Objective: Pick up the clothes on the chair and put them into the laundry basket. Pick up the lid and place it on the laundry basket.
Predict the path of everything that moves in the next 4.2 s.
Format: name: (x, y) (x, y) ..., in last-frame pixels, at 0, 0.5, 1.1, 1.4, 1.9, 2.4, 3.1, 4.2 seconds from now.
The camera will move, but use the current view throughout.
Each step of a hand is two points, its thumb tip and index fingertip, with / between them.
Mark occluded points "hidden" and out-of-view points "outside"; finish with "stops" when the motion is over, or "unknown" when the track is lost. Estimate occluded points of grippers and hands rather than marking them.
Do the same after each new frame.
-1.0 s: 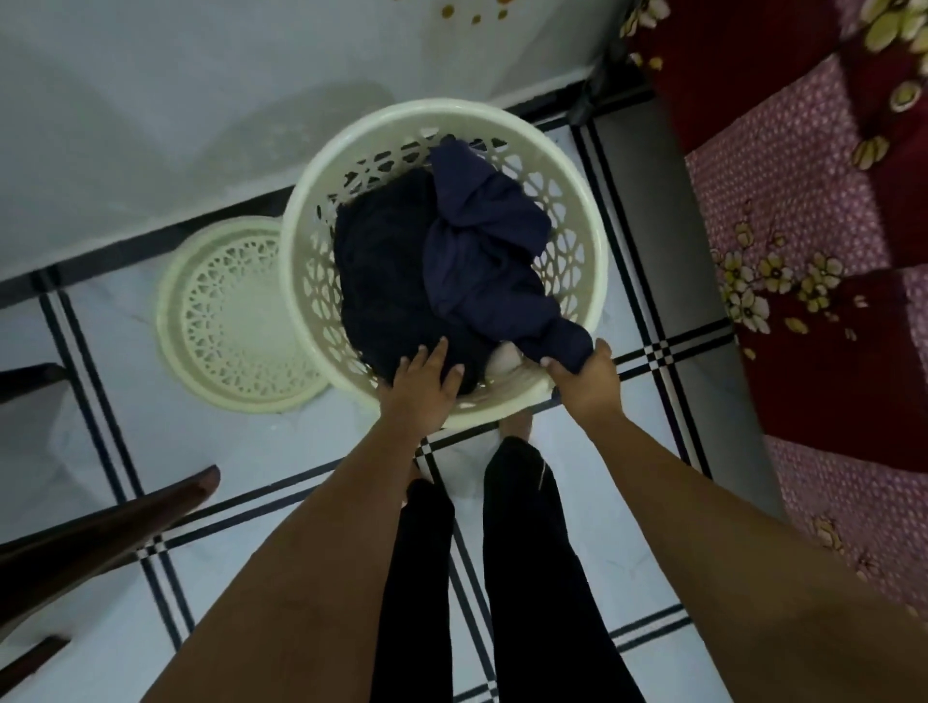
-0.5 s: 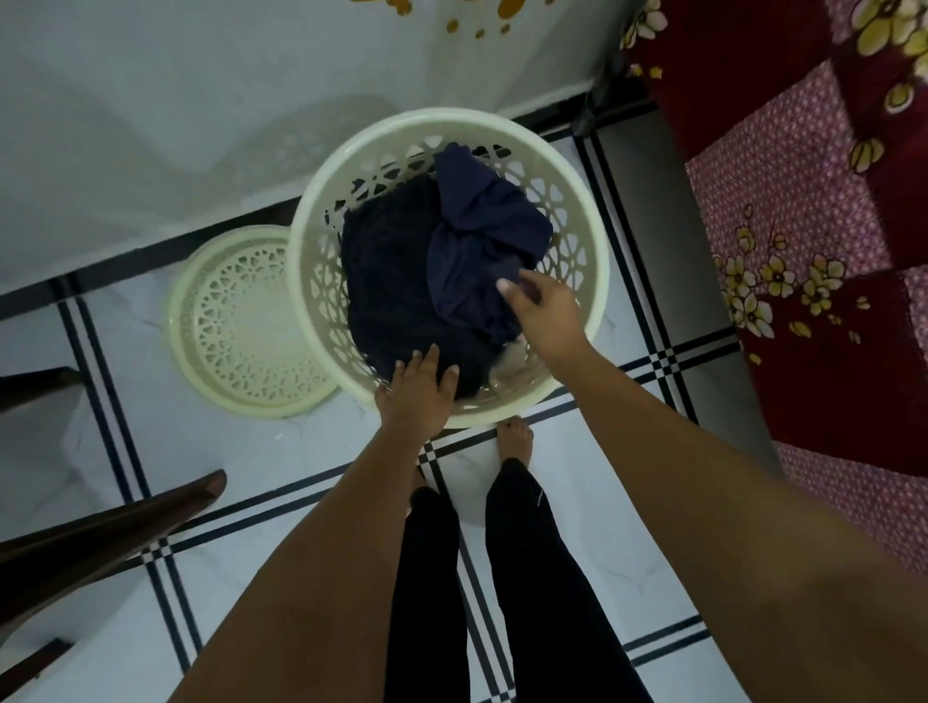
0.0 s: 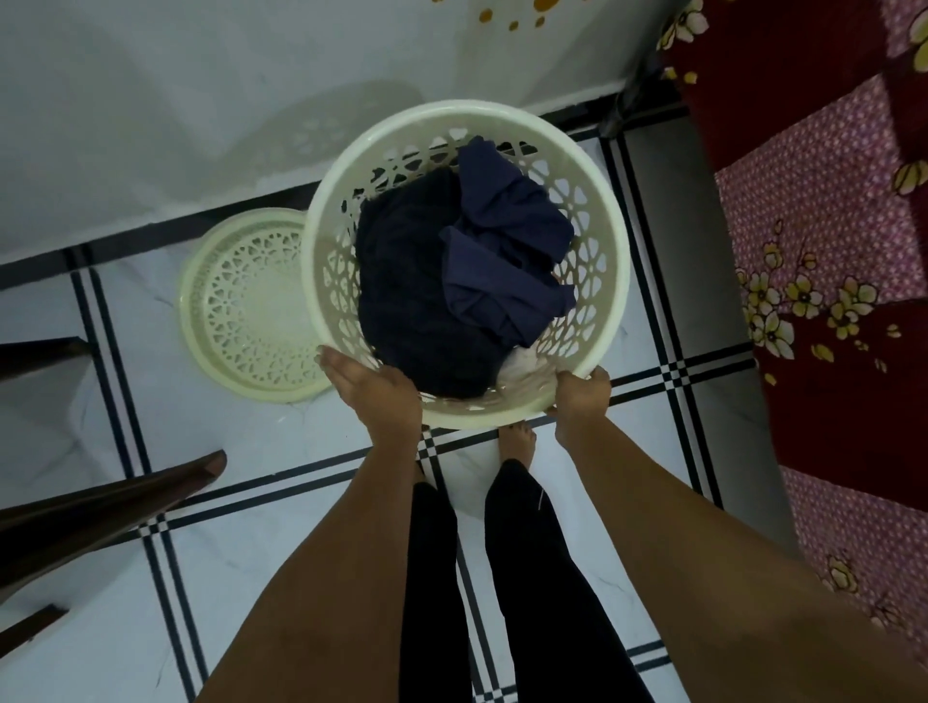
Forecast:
cream plastic laundry basket: (465, 265) (468, 229) (462, 175) (551, 175) stops
cream perforated basket lid: (270, 304) (270, 304) (270, 304) (270, 304) (270, 304) (242, 286) (127, 140) (481, 157)
left hand: (382, 371)/(324, 352) (399, 351)/(367, 347) (395, 307)/(387, 304) (325, 348)/(321, 342) (350, 381)/(332, 366) (226, 315)/(225, 315) outside (435, 108)/(379, 76)
right hand: (557, 374)/(570, 365) (583, 306)/(585, 298) (515, 290)/(517, 304) (404, 341)/(422, 336) (367, 362)/(378, 364) (301, 339)/(323, 357) (216, 111)/(350, 179) (582, 130)/(653, 152)

